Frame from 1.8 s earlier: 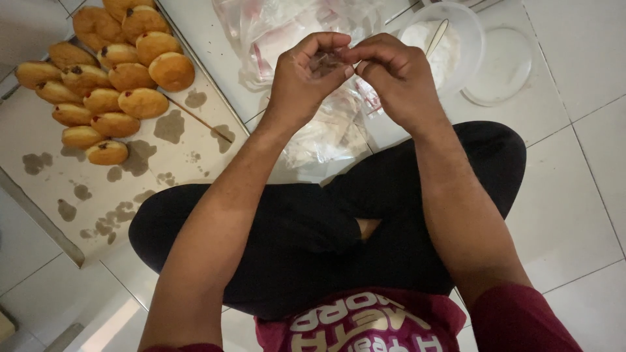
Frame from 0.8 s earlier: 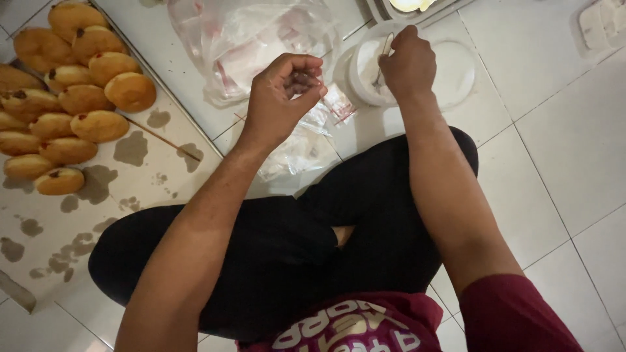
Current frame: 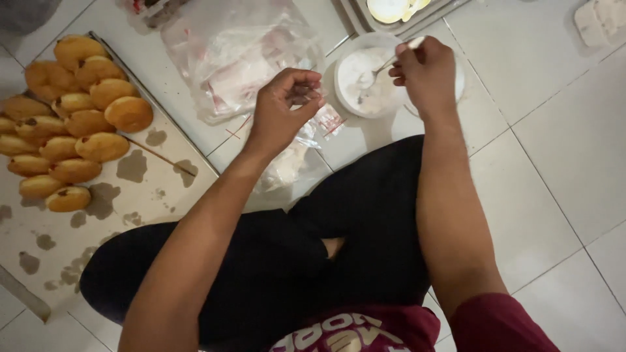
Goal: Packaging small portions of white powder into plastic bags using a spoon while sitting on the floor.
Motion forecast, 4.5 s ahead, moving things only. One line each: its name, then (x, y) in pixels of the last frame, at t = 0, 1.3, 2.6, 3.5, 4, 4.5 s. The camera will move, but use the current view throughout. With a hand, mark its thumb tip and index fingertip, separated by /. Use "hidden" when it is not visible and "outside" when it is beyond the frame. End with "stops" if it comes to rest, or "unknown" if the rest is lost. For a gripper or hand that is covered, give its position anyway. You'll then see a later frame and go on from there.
metal spoon with white handle: (389, 62) (379, 53) (406, 42) (414, 9) (345, 15) (396, 26)
small clear zip bag: (305, 95) (330, 82) (341, 85) (375, 71) (367, 75) (347, 65)
left hand: (323, 100)/(320, 80) (347, 85)/(341, 66) (356, 89)/(352, 67) (392, 73)/(385, 47) (386, 75)/(378, 53) (360, 64)/(349, 45)
right hand: (401, 45)/(411, 62) (379, 53)/(378, 57) (416, 42)/(412, 47) (424, 51)/(428, 47) (405, 55)/(410, 52) (430, 34)/(426, 32)

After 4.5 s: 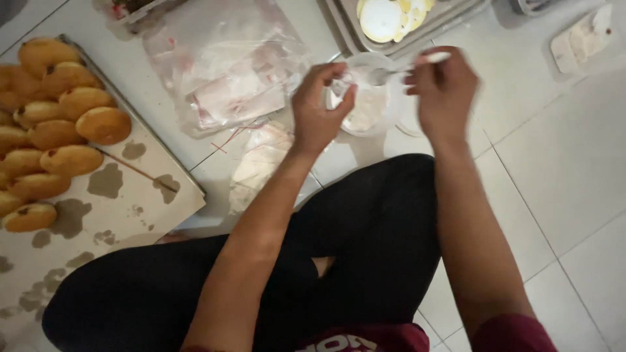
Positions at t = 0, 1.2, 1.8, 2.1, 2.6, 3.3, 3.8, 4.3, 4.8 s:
metal spoon with white handle: (407, 68) (428, 71) (412, 77) (404, 82) (408, 83) (414, 83) (414, 85) (393, 102) (358, 79)
small clear zip bag: (340, 86) (349, 92) (357, 97) (357, 95) (359, 93) (361, 94) (361, 95) (358, 96) (365, 95)
left hand: (354, 85)/(343, 66) (361, 96)/(356, 76) (367, 101)/(366, 80) (365, 96)/(365, 77) (369, 98)/(364, 75) (373, 102)/(367, 78) stops
right hand: (424, 59)/(419, 58) (452, 60)/(446, 65) (427, 64)/(427, 69) (416, 73)/(419, 73) (426, 76)/(427, 75) (434, 78)/(433, 75) (429, 76)/(432, 76) (401, 96)/(408, 95) (384, 102)/(386, 96)

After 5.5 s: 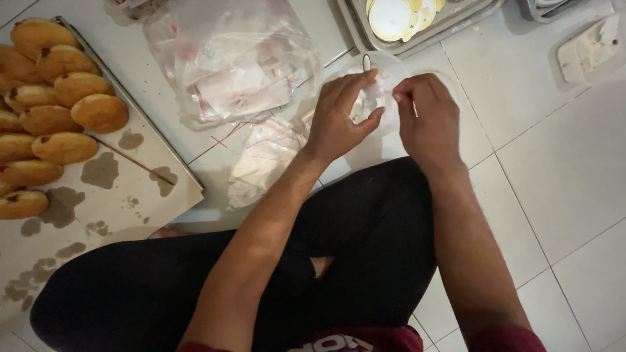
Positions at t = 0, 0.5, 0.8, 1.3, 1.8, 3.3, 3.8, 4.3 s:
small clear zip bag: (379, 96) (377, 101) (377, 101) (372, 107) (371, 104) (380, 105) stops
left hand: (382, 107)/(377, 74) (362, 97)/(365, 96) (361, 100)/(363, 101) (359, 98)/(357, 105) (359, 100)/(359, 103) (377, 98)/(375, 100) stops
right hand: (401, 89)/(398, 91) (399, 102)/(393, 103) (398, 102)/(393, 99) (385, 112)/(393, 114) (379, 110)/(396, 104) (390, 97)/(390, 102) (385, 101)/(385, 104) (389, 99)/(389, 103)

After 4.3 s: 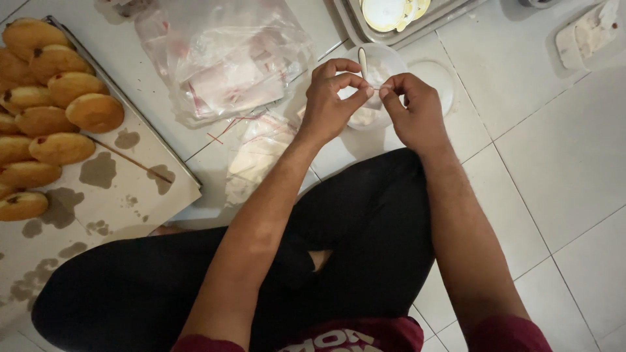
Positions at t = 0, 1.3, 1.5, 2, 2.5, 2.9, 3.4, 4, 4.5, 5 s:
small clear zip bag: (375, 97) (375, 96) (377, 92) (289, 130) (161, 188) stops
left hand: (371, 90)/(368, 93) (374, 104)/(370, 99) (371, 102)/(367, 94) (362, 92)/(352, 57) (332, 85)/(325, 59) (249, 66)/(246, 48) (195, 96)/(199, 86) (274, 110)/(281, 102) (258, 107)/(262, 94) (273, 125)/(277, 113)
right hand: (384, 90)/(384, 94) (380, 92)/(380, 91) (384, 88)/(385, 88) (279, 133)/(284, 132) (205, 176)/(200, 171) (231, 142)/(234, 143) (212, 137)/(217, 140) (292, 105)/(284, 105) (314, 134)/(315, 130) (323, 147)/(323, 142)

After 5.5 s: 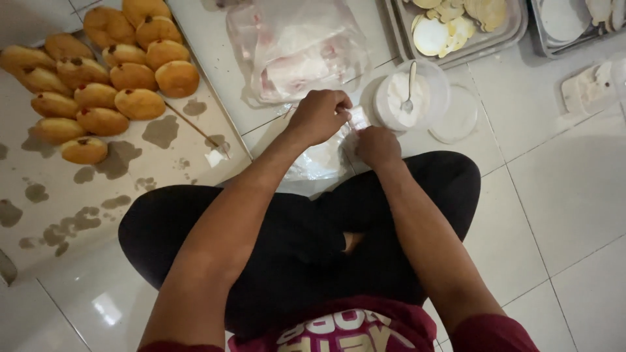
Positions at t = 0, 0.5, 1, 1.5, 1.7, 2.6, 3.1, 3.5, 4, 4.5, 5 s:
small clear zip bag: (356, 127) (360, 121) (368, 117) (369, 115) (369, 114) (366, 115) (370, 111) (371, 110) (368, 105) (369, 108) (377, 113)
left hand: (345, 117)/(349, 111) (356, 111)/(369, 91) (365, 103)/(370, 104) (367, 101)/(369, 104) (370, 103)/(369, 104) (363, 110)/(355, 111) (371, 119)/(382, 98) (372, 120)/(385, 98) (378, 117)/(384, 91) (372, 99)/(387, 88) (380, 109)/(380, 106)
right hand: (359, 142)/(363, 143) (369, 117)/(370, 110) (374, 110)/(377, 102) (370, 109)/(374, 102) (368, 110)/(373, 103) (371, 104)/(371, 108) (379, 107)/(376, 108) (378, 106)/(382, 98) (376, 109)/(377, 102) (369, 112)/(371, 109) (380, 112)/(382, 111)

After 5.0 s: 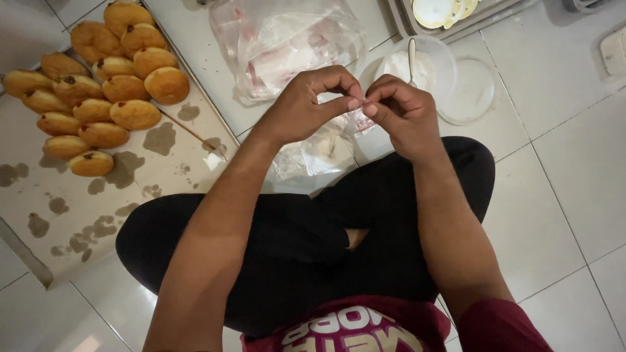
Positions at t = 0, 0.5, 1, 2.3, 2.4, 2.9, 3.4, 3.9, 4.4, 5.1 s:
small clear zip bag: (360, 107) (352, 111) (360, 100) (357, 102) (357, 102) (356, 102) (354, 100) (359, 96) (359, 89) (366, 94)
left hand: (360, 103)/(360, 100) (353, 108)/(354, 108) (357, 97)/(359, 92) (359, 93)/(361, 87) (356, 95)/(360, 88) (357, 91)/(358, 86) (354, 87)/(357, 85) (358, 92)/(358, 82) (364, 94)/(370, 72) (368, 93)/(379, 77)
right hand: (364, 105)/(367, 104) (347, 123)/(355, 117) (360, 100)/(373, 95) (351, 108)/(358, 99) (350, 109)/(357, 98) (353, 109)/(359, 98) (351, 103)/(355, 98) (362, 91)/(356, 87) (368, 87)/(365, 89) (370, 86)/(368, 87)

